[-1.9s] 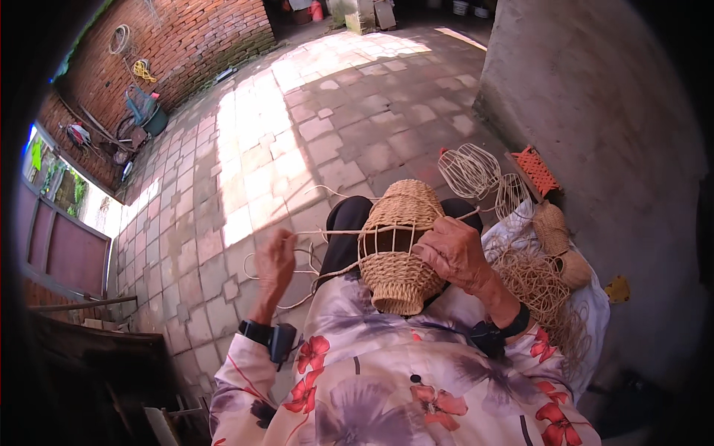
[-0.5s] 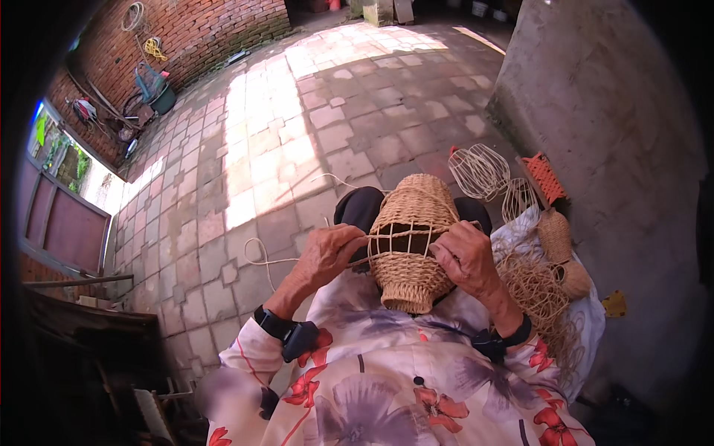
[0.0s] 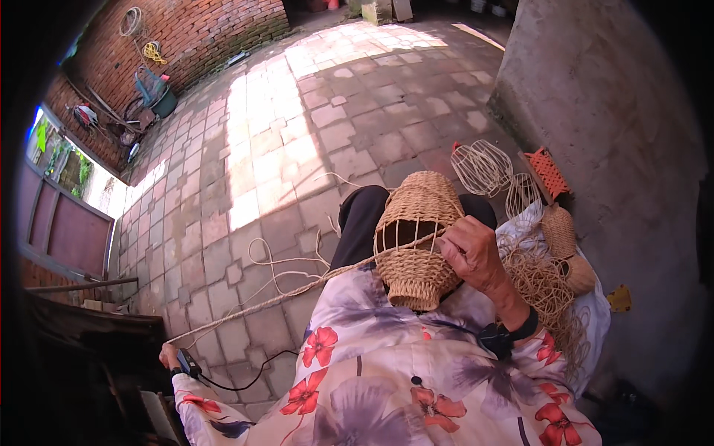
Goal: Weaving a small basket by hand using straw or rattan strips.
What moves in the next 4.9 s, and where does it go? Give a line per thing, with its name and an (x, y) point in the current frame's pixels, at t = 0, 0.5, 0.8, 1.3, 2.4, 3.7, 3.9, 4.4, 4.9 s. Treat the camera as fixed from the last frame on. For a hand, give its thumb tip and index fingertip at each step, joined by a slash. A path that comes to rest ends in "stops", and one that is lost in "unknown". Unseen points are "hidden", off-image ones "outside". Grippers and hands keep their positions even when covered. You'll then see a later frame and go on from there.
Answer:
long twisted straw weaving strand: (301, 290) (331, 273) (331, 262) (370, 202) (364, 196) (400, 214) (398, 218) (314, 239) (398, 233)
left hand: (161, 343)/(166, 347) (190, 321)/(192, 325) (327, 224)/(337, 227) (390, 222)/(393, 225) (321, 226)/(326, 223) (386, 217)/(381, 199) (382, 215)/(380, 198) (153, 237)/(156, 238) (399, 248)/(381, 240)
right hand: (442, 241)/(450, 242) (431, 226)/(434, 217) (451, 223)/(451, 220) (453, 224)/(454, 222) (463, 222)/(466, 216) (448, 225)/(463, 213) stops

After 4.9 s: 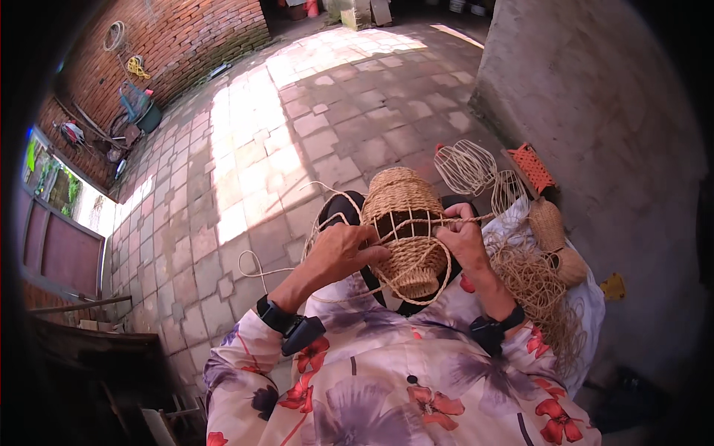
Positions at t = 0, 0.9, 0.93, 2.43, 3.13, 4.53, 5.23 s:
long twisted straw weaving strand: (385, 237) (344, 255) (342, 256) (325, 262) (347, 254) (382, 243) (361, 201)
left hand: (385, 252)/(368, 245) (283, 251)/(279, 247) (324, 248)/(322, 244) (234, 264)/(235, 263) (369, 219)/(372, 218) (369, 219)/(363, 214) (303, 189)/(310, 195)
right hand: (438, 228)/(446, 215) (435, 228)/(444, 215) (435, 228)/(443, 214) (414, 212)/(414, 203) (434, 219)/(436, 216) (455, 223)/(457, 217) (453, 220)/(456, 214)

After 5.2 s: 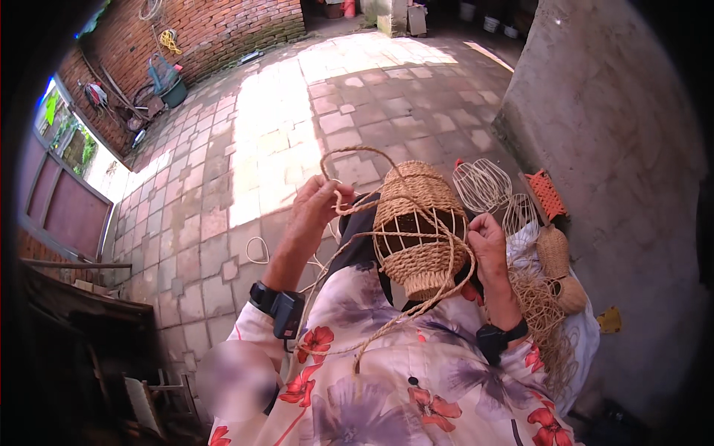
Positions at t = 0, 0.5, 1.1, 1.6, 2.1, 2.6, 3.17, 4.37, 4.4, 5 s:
long twisted straw weaving strand: (385, 201) (397, 226) (423, 230) (348, 211) (356, 263) (343, 224) (367, 251) (349, 241) (347, 242) (288, 255)
left hand: (330, 182)/(336, 189) (404, 229)/(400, 230) (409, 225)/(412, 213) (240, 173)/(246, 167) (368, 233)/(363, 228) (245, 207)/(240, 209) (352, 246)/(345, 242) (311, 230)/(317, 226) (302, 229)/(307, 221) (222, 212)/(220, 206)
right hand: (467, 232)/(472, 227) (465, 234)/(469, 230) (458, 232)/(461, 223) (464, 235)/(467, 225) (460, 233)/(464, 223) (460, 234)/(464, 224) (455, 234)/(459, 223) (456, 227)/(464, 218) (455, 224)/(464, 216) (466, 227)/(468, 221)

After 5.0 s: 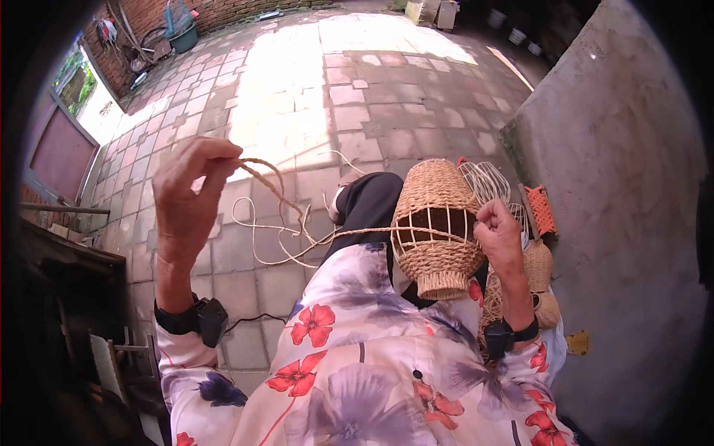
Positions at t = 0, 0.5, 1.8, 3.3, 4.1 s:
long twisted straw weaving strand: (303, 223) (388, 264) (431, 232) (405, 241) (360, 225)
left hand: (235, 161)/(233, 154) (442, 208)/(440, 212) (403, 216)/(401, 208) (392, 224)/(384, 218) (228, 195)/(221, 182)
right hand: (479, 226)/(481, 220) (474, 228)/(476, 224) (473, 239)/(478, 237) stops

